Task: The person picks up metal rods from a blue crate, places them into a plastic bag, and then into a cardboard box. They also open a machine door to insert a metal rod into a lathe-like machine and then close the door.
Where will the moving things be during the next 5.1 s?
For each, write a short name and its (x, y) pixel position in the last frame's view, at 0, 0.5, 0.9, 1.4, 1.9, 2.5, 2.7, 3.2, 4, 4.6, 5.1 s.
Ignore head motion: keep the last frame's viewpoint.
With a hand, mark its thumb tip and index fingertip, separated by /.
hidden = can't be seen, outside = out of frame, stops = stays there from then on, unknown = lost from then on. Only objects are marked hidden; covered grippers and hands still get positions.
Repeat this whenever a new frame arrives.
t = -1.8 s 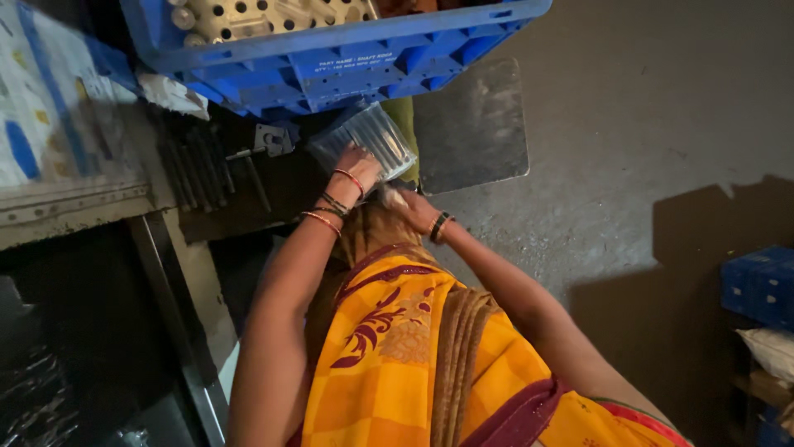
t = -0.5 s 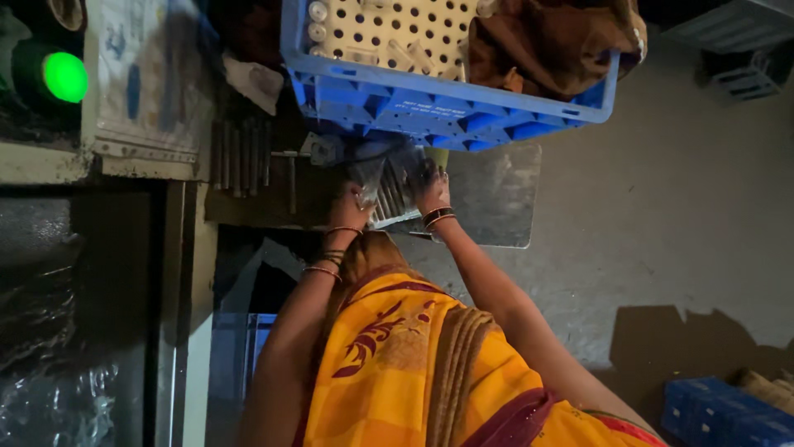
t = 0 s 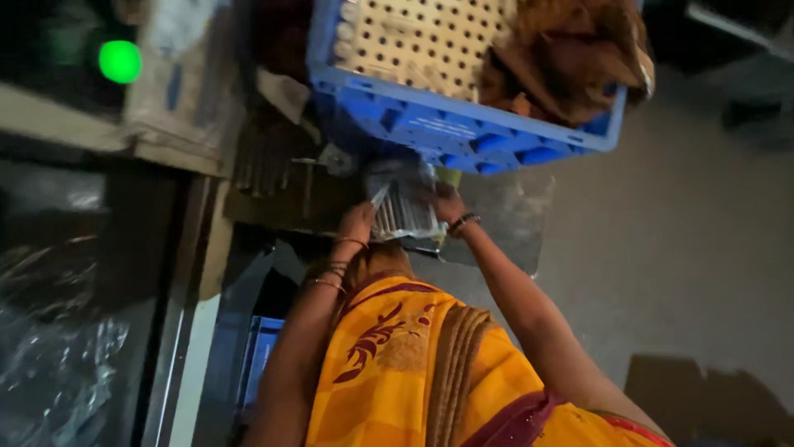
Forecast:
clear plastic rod bag: (403, 204) (276, 184) (242, 169) (250, 172) (246, 161) (239, 164) (239, 171) (229, 167) (231, 159) (235, 143) (229, 138)
left hand: (373, 204)/(371, 210) (242, 191)/(255, 186) (240, 187)/(249, 181) (267, 185)/(273, 181) (235, 171)/(255, 165) (238, 180)/(255, 176) (223, 180)/(252, 182) (232, 173)/(254, 176) (226, 177)/(253, 177) (275, 171)/(290, 177) (239, 203)/(237, 201)
right hand: (423, 188)/(429, 182) (301, 163)/(291, 162) (247, 156)/(255, 155) (241, 140)/(253, 142) (241, 150)/(253, 154) (244, 146)/(251, 143) (244, 145)/(249, 142) (241, 130)/(249, 130) (244, 121)/(255, 123) (218, 140)/(258, 146) (225, 129)/(236, 140)

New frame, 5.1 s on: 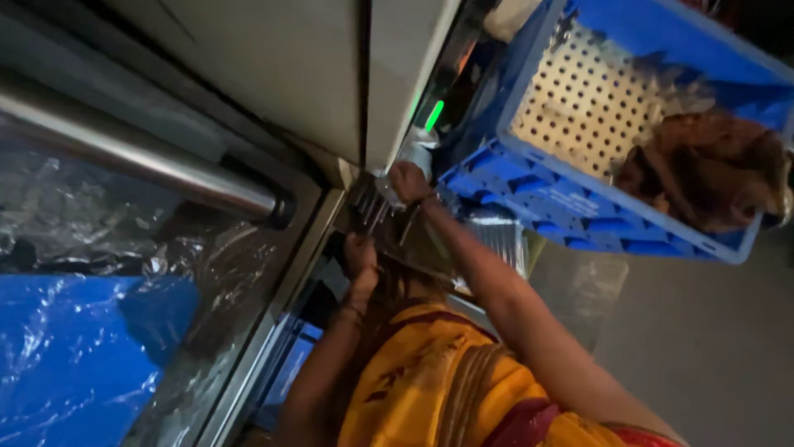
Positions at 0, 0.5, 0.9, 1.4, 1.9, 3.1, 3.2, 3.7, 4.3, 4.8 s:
clear plastic rod bag: (399, 178) (578, 109) (614, 156) stops
clear plastic rod bag: (494, 245) (494, 245) (494, 245) (497, 260) (497, 255) (520, 262) (520, 263) (517, 262) (525, 261) (519, 260)
left hand: (374, 230)/(370, 227) (376, 212)/(372, 212) (396, 217)/(390, 207) (392, 202)/(391, 207) (397, 207)/(395, 210) (478, 280)/(491, 235) (478, 278)/(491, 234) (479, 274)/(488, 235) (480, 265)/(492, 233) (478, 263)/(485, 231)
right hand: (391, 167)/(393, 177) (545, 175)/(545, 169) (522, 242)/(517, 247) (487, 238)/(488, 218) (504, 265)/(513, 250) (510, 271)/(513, 258) (504, 275)/(508, 257) (501, 263)/(503, 267) (513, 292)/(517, 269) (505, 258)/(503, 252)

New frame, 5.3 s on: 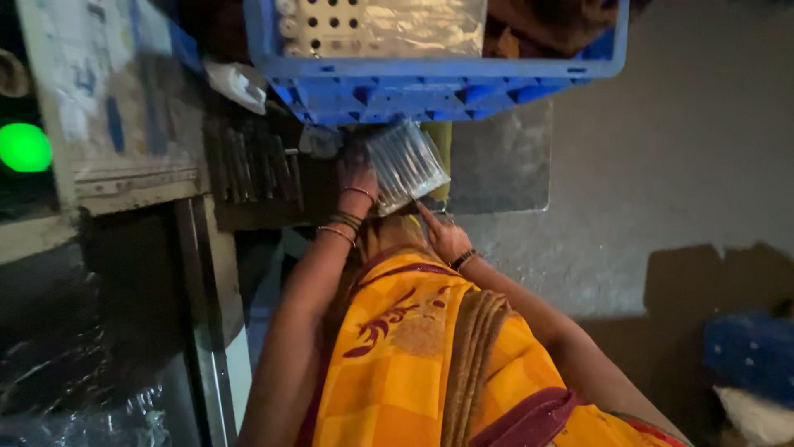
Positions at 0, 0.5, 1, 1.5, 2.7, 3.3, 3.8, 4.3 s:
clear plastic rod bag: (403, 165) (403, 159) (401, 157) (407, 155) (369, 165) (238, 158) (194, 150) (195, 151)
knife with wrapped handle: hidden (435, 202) (424, 205) (409, 212) hidden hidden hidden hidden
left hand: (372, 169)/(363, 145) (389, 190)/(397, 181) (398, 190)/(393, 189) (403, 175)/(398, 172) (338, 178)/(336, 185) (196, 171)/(210, 164) (202, 170)/(212, 163) (198, 166)/(230, 158)
right hand: (428, 229)/(421, 203) (444, 213)/(434, 200) (423, 210)/(419, 211) (405, 213)/(408, 228) (383, 161)/(398, 152) (275, 137)/(269, 137) (212, 122)/(215, 125) (185, 102)/(185, 102)

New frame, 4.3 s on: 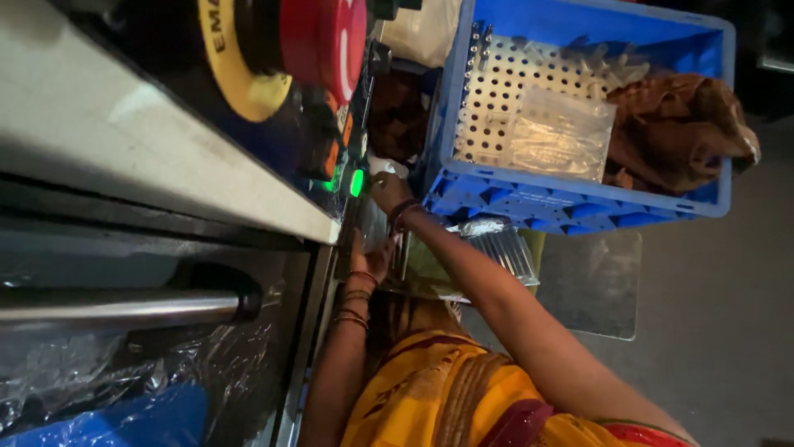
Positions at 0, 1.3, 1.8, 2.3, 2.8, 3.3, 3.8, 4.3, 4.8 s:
clear plastic rod bag: (373, 221) (535, 143) (548, 135) stops
knife with wrapped handle: hidden (506, 307) (506, 307) hidden hidden hidden (513, 291) (500, 300) (507, 294)
left hand: (362, 229)/(384, 230) (390, 249)/(392, 226) (414, 276)/(411, 265) (433, 273)/(431, 261) (469, 284)/(474, 256) (470, 277)/(475, 252) (480, 269)/(487, 266) (482, 272)/(480, 273) (467, 263)/(465, 263)
right hand: (375, 184)/(373, 184) (564, 135)/(573, 133) (479, 237)/(474, 222) (500, 262)/(500, 242) (497, 266)/(494, 245) (504, 305)/(504, 280) (516, 311)/(510, 291) (498, 301)/(494, 312) (506, 305)/(500, 307)

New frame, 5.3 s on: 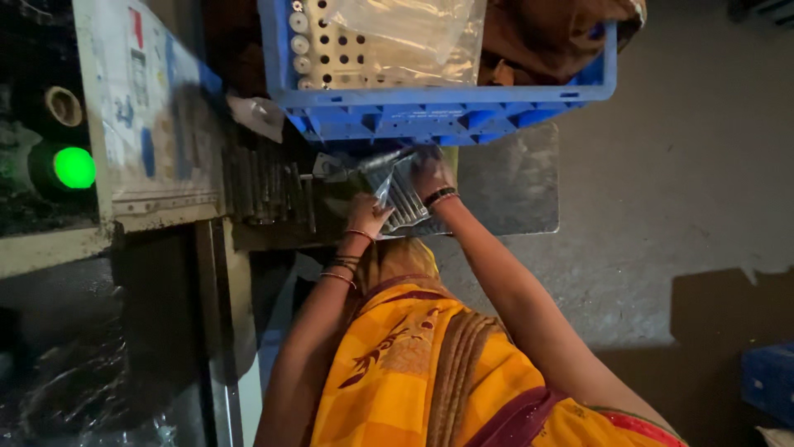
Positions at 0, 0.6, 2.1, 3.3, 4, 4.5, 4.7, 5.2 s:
clear plastic rod bag: (424, 60) (424, 60) (424, 60) (424, 60) (446, 21) outside (449, 4) outside
clear plastic rod bag: (407, 21) (407, 21) (407, 21) (407, 21) outside outside outside outside
clear plastic rod bag: (399, 190) (403, 191) (229, 176) (202, 158) (473, 1) outside outside outside
left hand: (393, 211)/(377, 215) (372, 196)/(371, 203) (208, 183)/(233, 171) (216, 184)/(227, 170) (420, 56)/outside (426, 66)/(401, 2) (426, 97)/(409, 51) outside
right hand: (411, 161)/(414, 145) (411, 167)/(422, 162) (226, 133)/(236, 139) (182, 133)/(193, 78) (491, 20)/(510, 13) outside/(464, 2) (459, 30)/(441, 24) outside

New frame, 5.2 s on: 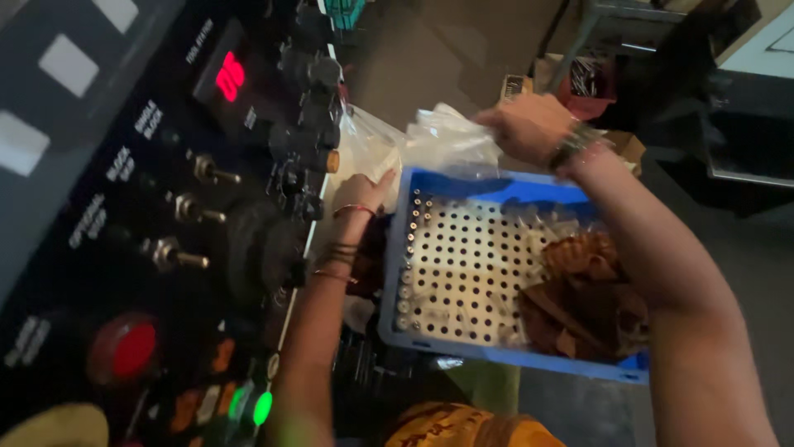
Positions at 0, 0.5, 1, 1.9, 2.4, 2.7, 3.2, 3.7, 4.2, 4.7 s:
large translucent plastic bag: (366, 151) (387, 152) (382, 136) (376, 140) (358, 137) (358, 137) (358, 137) (358, 137) (358, 137) hidden
left hand: (392, 175)/(371, 194) (391, 178)/(387, 195) (376, 164)/(375, 176) (343, 132)/(331, 129) (349, 326)/(339, 307) outside outside outside outside outside
right hand: (493, 142)/(478, 128) (383, 138)/(380, 140) (391, 116)/(383, 117) (358, 86)/(354, 87) (510, 201)/(488, 172) (605, 234)/(593, 221) (425, 329)/(423, 286) (428, 331)/(425, 297) (345, 421)/(341, 407) (312, 396)/(314, 419)

